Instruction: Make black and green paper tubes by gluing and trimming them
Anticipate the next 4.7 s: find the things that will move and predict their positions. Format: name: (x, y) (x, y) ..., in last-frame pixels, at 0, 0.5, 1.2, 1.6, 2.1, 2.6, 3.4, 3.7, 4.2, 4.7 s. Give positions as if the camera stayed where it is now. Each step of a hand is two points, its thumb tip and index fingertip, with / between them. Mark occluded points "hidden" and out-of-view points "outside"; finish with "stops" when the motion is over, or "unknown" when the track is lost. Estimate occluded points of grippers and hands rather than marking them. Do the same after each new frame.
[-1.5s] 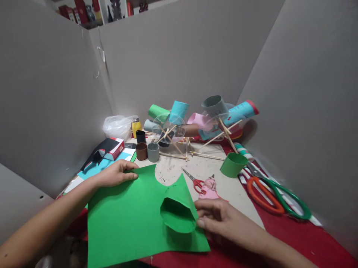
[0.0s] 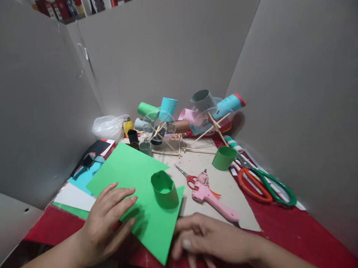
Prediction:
green paper sheet: (137, 190) (128, 188) (128, 188) (128, 188) (120, 188) (123, 187) stops
green paper tube: (164, 189) (162, 218) (166, 218) (168, 218) (161, 200) (157, 179) hidden hidden hidden hidden
left hand: (126, 213)/(136, 199) (170, 242)/(166, 187) (186, 238)/(180, 192) (181, 241)/(179, 192) (162, 206)/(169, 185) (162, 181)/(157, 162) (186, 189)/(183, 165) (187, 189)/(184, 165) (182, 196)/(189, 171) (181, 183)/(189, 162)
right hand: (183, 243)/(170, 246) (195, 218)/(189, 228) (195, 220)/(188, 225) (202, 195)/(195, 199) (232, 157)/(229, 149) (226, 161)/(224, 162) (231, 157)/(228, 152) (229, 159)/(226, 154) (225, 161)/(223, 157) (223, 163)/(221, 159)

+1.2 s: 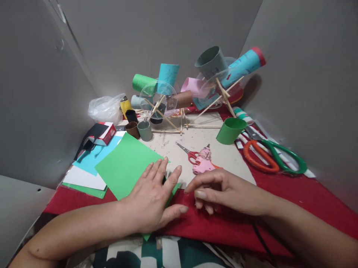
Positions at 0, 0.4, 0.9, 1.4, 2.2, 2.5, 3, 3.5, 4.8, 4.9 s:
green paper sheet: (128, 167) (128, 167) (119, 168) (123, 167) stops
green paper tube: (163, 192) (166, 192) (160, 176) (156, 157) hidden hidden hidden hidden (157, 158) (157, 158)
pink hot glue gun: (205, 164) (205, 164) (205, 164) (205, 164) (205, 164) (205, 164) (205, 164) (205, 164) (248, 181) (262, 175)
left hand: (183, 207)/(179, 167) (179, 210)/(177, 167) (160, 181)/(167, 161) (160, 158)/(155, 140) (184, 164)/(182, 142) (185, 164)/(183, 141) (181, 171)/(189, 147) (179, 158)/(188, 137) (136, 178)/(140, 182) (136, 179)/(137, 186)
right hand: (192, 192)/(185, 196) (200, 168)/(194, 173) (237, 128)/(234, 120) (230, 133)/(228, 135) (236, 128)/(234, 123) (234, 129)/(231, 125) (229, 132)/(227, 129) (226, 135)/(225, 131) (260, 193)/(253, 177) (271, 188)/(269, 174)

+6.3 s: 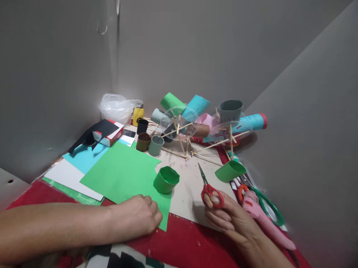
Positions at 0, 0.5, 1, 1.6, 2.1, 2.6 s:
green paper sheet: (126, 179) (118, 183) (110, 199) (92, 208) (86, 215) (129, 177)
green paper tube: (166, 180) (150, 197) (141, 210) (119, 224) (110, 236) (108, 211)
small red scissors: (208, 188) (193, 180) (163, 206) (159, 204) (132, 215) (152, 234)
left hand: (149, 216)/(150, 219) (125, 221)/(119, 227) (89, 242)/(83, 260) outside/(78, 259) outside/(49, 256) (89, 213)/(102, 213)
right hand: (209, 193)/(211, 205) (183, 182)/(180, 187) (159, 205)/(158, 212) (154, 203)/(149, 208) (130, 216)/(127, 218) (139, 229)/(135, 214)

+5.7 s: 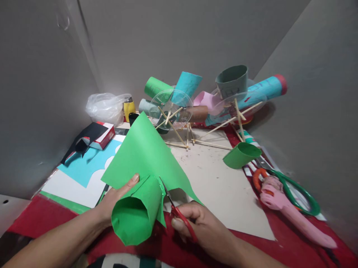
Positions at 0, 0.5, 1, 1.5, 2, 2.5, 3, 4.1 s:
green paper sheet: hidden hidden (146, 164) (149, 164) (151, 165) (162, 148) stops
green paper tube: hidden hidden (136, 226) (133, 229) (136, 235) (150, 196) (149, 193) (144, 207)
small red scissors: (174, 208) (176, 210) (175, 213) (175, 218) (175, 219) (181, 200) (179, 200) (180, 203)
right hand: (169, 222)/(188, 239) (174, 222)/(191, 247) (174, 226)/(187, 249) (172, 232)/(195, 251) (175, 235)/(198, 251) (176, 209)/(190, 230) (171, 209)/(188, 225) (170, 219)/(196, 227)

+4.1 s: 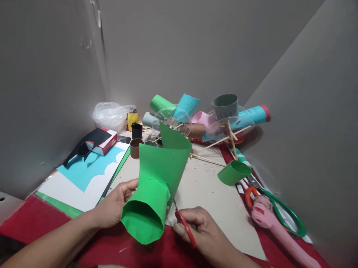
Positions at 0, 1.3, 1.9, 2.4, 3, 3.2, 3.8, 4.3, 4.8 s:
green paper sheet: (165, 160) (185, 163) (187, 163) (189, 165) (201, 179) (197, 191) (195, 194) (195, 194) (202, 189)
green paper tube: (145, 211) (149, 202) (146, 200) (144, 205) (146, 211) (146, 209) (144, 204) (148, 207) (150, 194)
left hand: (153, 214)/(160, 191) (142, 189)/(144, 187) (141, 188)/(146, 176) (140, 188)/(144, 177) (141, 193)/(146, 181) (140, 190)/(145, 179) (140, 185)/(145, 180) (141, 188)/(144, 180) (143, 186)/(146, 184)
right hand: (168, 227)/(192, 238) (170, 222)/(189, 237) (170, 226)/(188, 241) (170, 230)/(188, 244) (168, 230)/(186, 244) (168, 227)/(186, 242) (169, 227)/(185, 241) (167, 226)/(182, 241) (170, 215)/(183, 238)

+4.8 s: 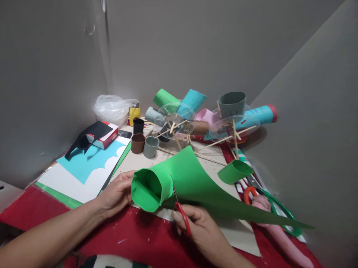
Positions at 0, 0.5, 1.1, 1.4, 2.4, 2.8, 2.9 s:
green paper sheet: (204, 186) (196, 190) (197, 192) (197, 190) (206, 202) stops
green paper tube: (151, 188) (144, 196) (143, 197) (146, 200) (141, 198) (142, 206) (140, 205)
small red scissors: (178, 205) (174, 209) (174, 212) (175, 210) (178, 218) (174, 217) (174, 216)
right hand: (170, 210)/(182, 232) (166, 218)/(179, 237) (170, 221)/(175, 237) (172, 220)/(176, 236) (167, 220)/(167, 231) (168, 229)/(162, 218) (169, 230)/(163, 220)

